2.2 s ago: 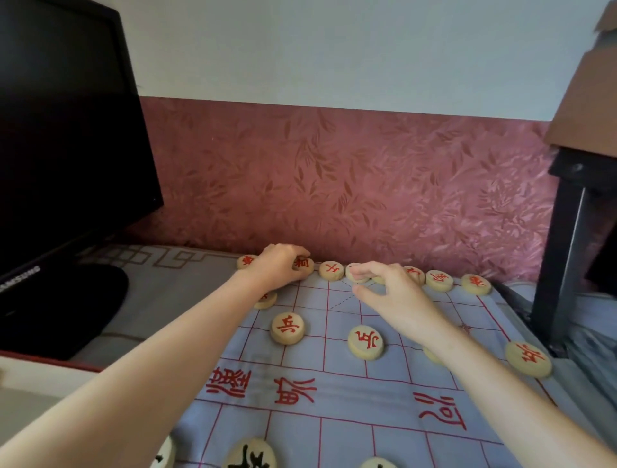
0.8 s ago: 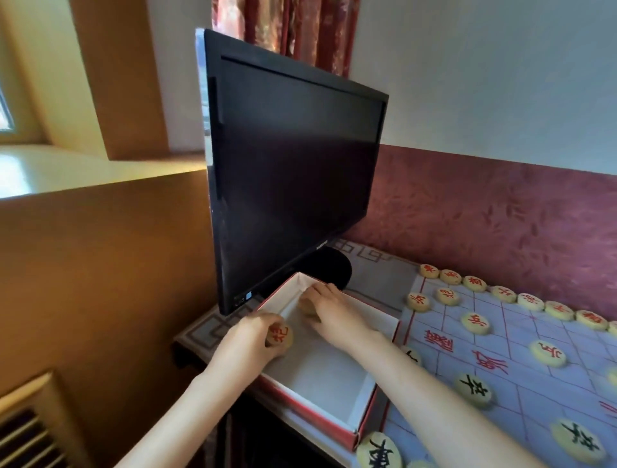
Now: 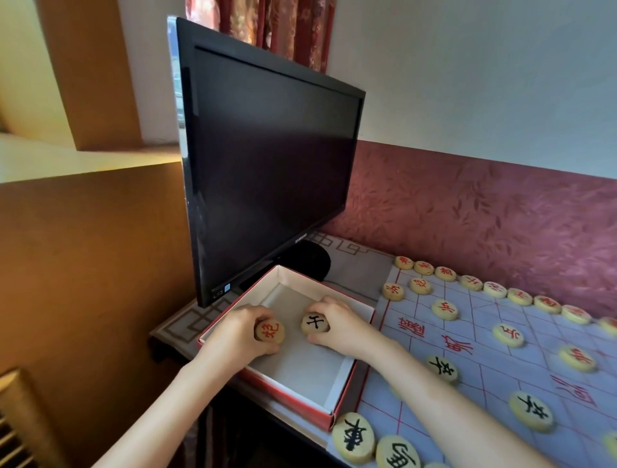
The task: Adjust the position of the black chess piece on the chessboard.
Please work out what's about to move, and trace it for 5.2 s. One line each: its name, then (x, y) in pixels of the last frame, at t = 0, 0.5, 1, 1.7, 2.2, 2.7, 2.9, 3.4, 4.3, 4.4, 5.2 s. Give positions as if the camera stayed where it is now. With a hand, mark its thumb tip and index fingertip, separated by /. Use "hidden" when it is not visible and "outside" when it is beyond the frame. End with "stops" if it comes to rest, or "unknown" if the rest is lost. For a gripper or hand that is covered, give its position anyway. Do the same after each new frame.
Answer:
red cannon chess piece: (270, 331) (327, 318) (499, 323) (604, 347) stops
black advisor chess piece: (314, 323) (378, 316) (595, 351) outside outside outside outside outside outside stops
left hand: (280, 345)/(277, 308) (337, 331)/(330, 299) (511, 337)/(498, 306) (614, 358)/(597, 332) (593, 329)/(587, 319) (461, 374)/(473, 364) (404, 422)/(422, 407) (360, 463)/(381, 439) outside/(366, 423) outside/(367, 417) outside/(372, 414)
right hand: (304, 335)/(304, 305) (362, 324)/(358, 288) (558, 354)/(559, 314) outside outside outside/(492, 409) outside/(492, 448) outside/(477, 461) outside/(383, 415) outside/(384, 412) outside/(383, 410)

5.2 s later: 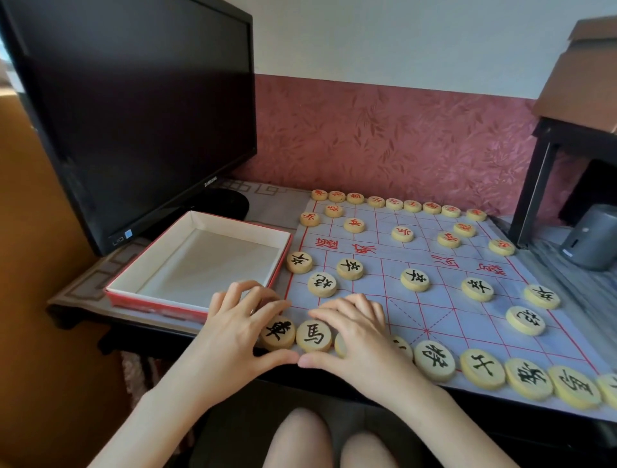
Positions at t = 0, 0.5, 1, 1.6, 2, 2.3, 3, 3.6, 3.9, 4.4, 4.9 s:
black elephant chess piece: (342, 344) (342, 344) (342, 344) (342, 344) (342, 344) (350, 345) stops
left hand: (305, 352)/(291, 309) (287, 348)/(288, 316) (290, 348)/(284, 319) (289, 345)/(283, 319) (303, 344)/(298, 315) (369, 360)/(370, 332) (389, 373)/(368, 333) (384, 366)/(364, 335) (381, 370)/(378, 320) (379, 368)/(366, 331) (376, 365)/(365, 329)
right hand: (294, 357)/(298, 302) (298, 353)/(298, 310) (302, 354)/(299, 313) (302, 349)/(297, 311) (334, 355)/(325, 307) (385, 383)/(385, 333) (389, 364)/(380, 314) (394, 360)/(377, 315) (382, 373)/(383, 315) (383, 364)/(380, 312) (380, 367)/(378, 322)

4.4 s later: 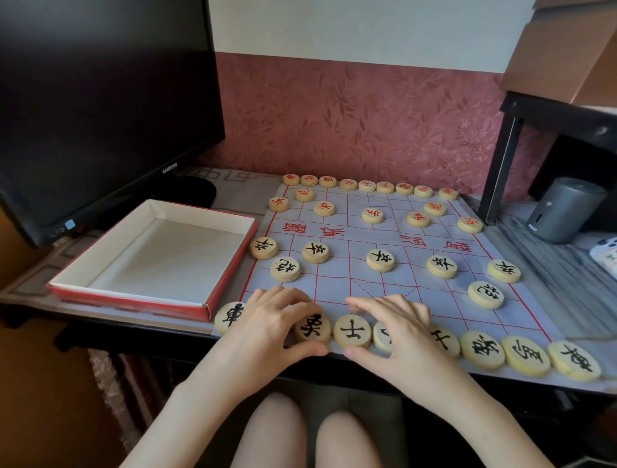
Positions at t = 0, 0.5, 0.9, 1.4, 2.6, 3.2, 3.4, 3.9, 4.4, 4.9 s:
black general chess piece: (385, 336) (385, 336) (385, 336) (385, 336) (398, 339) (400, 340) (403, 340) (399, 337) stops
left hand: (332, 349)/(325, 313) (330, 345)/(324, 311) (313, 341)/(307, 301) (276, 340)/(284, 310) (409, 347)/(414, 326) (437, 364)/(409, 319) (428, 356)/(418, 319) (434, 365)/(407, 320) (417, 357)/(408, 322) (418, 355)/(406, 322)
right hand: (338, 344)/(337, 293) (334, 348)/(335, 303) (327, 352)/(323, 302) (303, 341)/(297, 305) (443, 368)/(438, 326) (433, 362)/(417, 314) (431, 361)/(425, 317) (433, 349)/(420, 307) (430, 353)/(420, 313) (428, 355)/(418, 321)

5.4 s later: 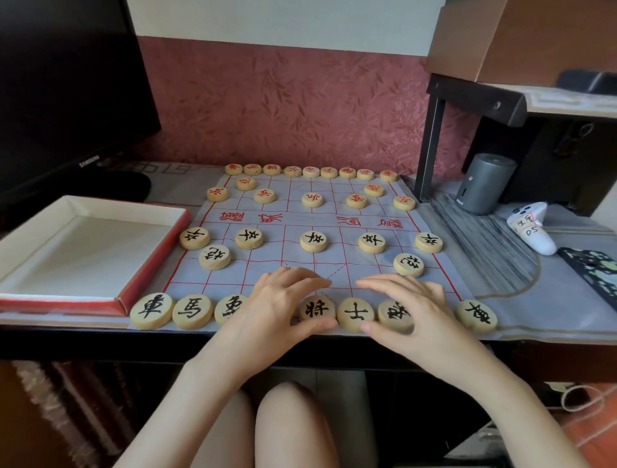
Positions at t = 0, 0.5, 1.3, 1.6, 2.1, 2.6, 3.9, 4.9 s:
left hand: (338, 321)/(334, 283) (411, 325)/(419, 299) (404, 320)/(431, 290) (434, 332)/(413, 277) (425, 331)/(425, 283) (421, 328)/(416, 290) (443, 345)/(454, 322) (442, 337)/(448, 327)
right hand: (358, 323)/(352, 283) (431, 330)/(425, 297) (438, 325)/(420, 283) (430, 335)/(420, 281) (432, 335)/(428, 282) (432, 327)/(423, 287) (467, 333)/(469, 287) (474, 333)/(465, 286)

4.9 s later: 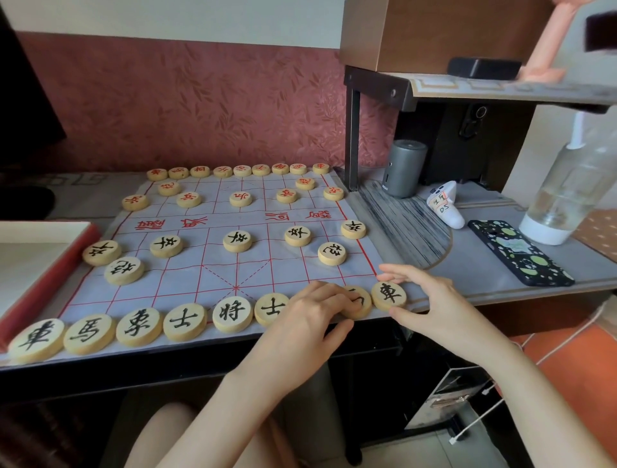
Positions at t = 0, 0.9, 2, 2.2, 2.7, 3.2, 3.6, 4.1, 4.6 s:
left hand: (354, 319)/(361, 307) (339, 315)/(332, 275) (334, 257)/(346, 240) (336, 257)/(346, 244) (346, 264)/(342, 239) (337, 261)/(348, 238) (352, 261)/(339, 232) (342, 262)/(335, 235) (250, 243)/(249, 220)
right hand: (388, 310)/(377, 266) (351, 315)/(344, 275) (344, 234)/(341, 213) (346, 235)/(341, 221) (352, 220)/(349, 211) (344, 235)/(347, 221) (349, 236)/(350, 212) (348, 239)/(348, 217) (298, 234)/(295, 212)

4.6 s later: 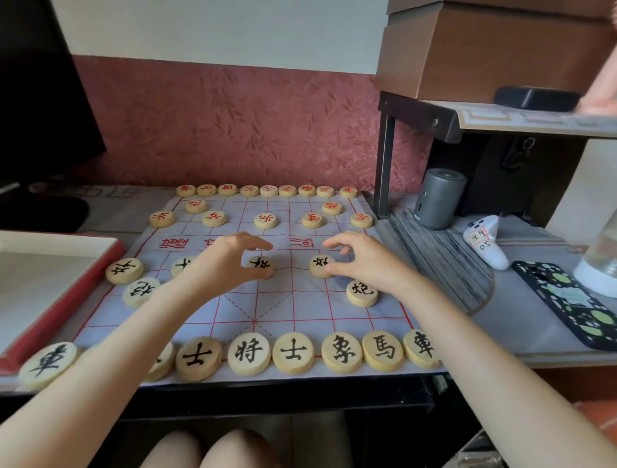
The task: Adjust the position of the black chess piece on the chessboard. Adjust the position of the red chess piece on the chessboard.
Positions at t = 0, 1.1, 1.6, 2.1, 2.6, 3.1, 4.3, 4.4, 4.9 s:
black soldier chess piece: (322, 265) (322, 267) (320, 268) (320, 267) (315, 267) (309, 266) stops
black soldier chess piece: (182, 266) (182, 266) (182, 266) (182, 266) (182, 266) (185, 267) (195, 267) stops
left hand: (271, 272)/(273, 247) (287, 275)/(260, 251) (266, 279)/(265, 250) (268, 278)/(265, 249) (180, 273)/(183, 252) (149, 296)/(149, 267) (152, 299)/(161, 270) (149, 298)/(162, 267) (145, 305)/(162, 262)
right hand: (322, 265)/(320, 241) (308, 278)/(318, 252) (314, 275)/(313, 251) (316, 276)/(315, 253) (235, 258)/(234, 237) (159, 271)/(193, 248) (176, 277)/(189, 252) stops

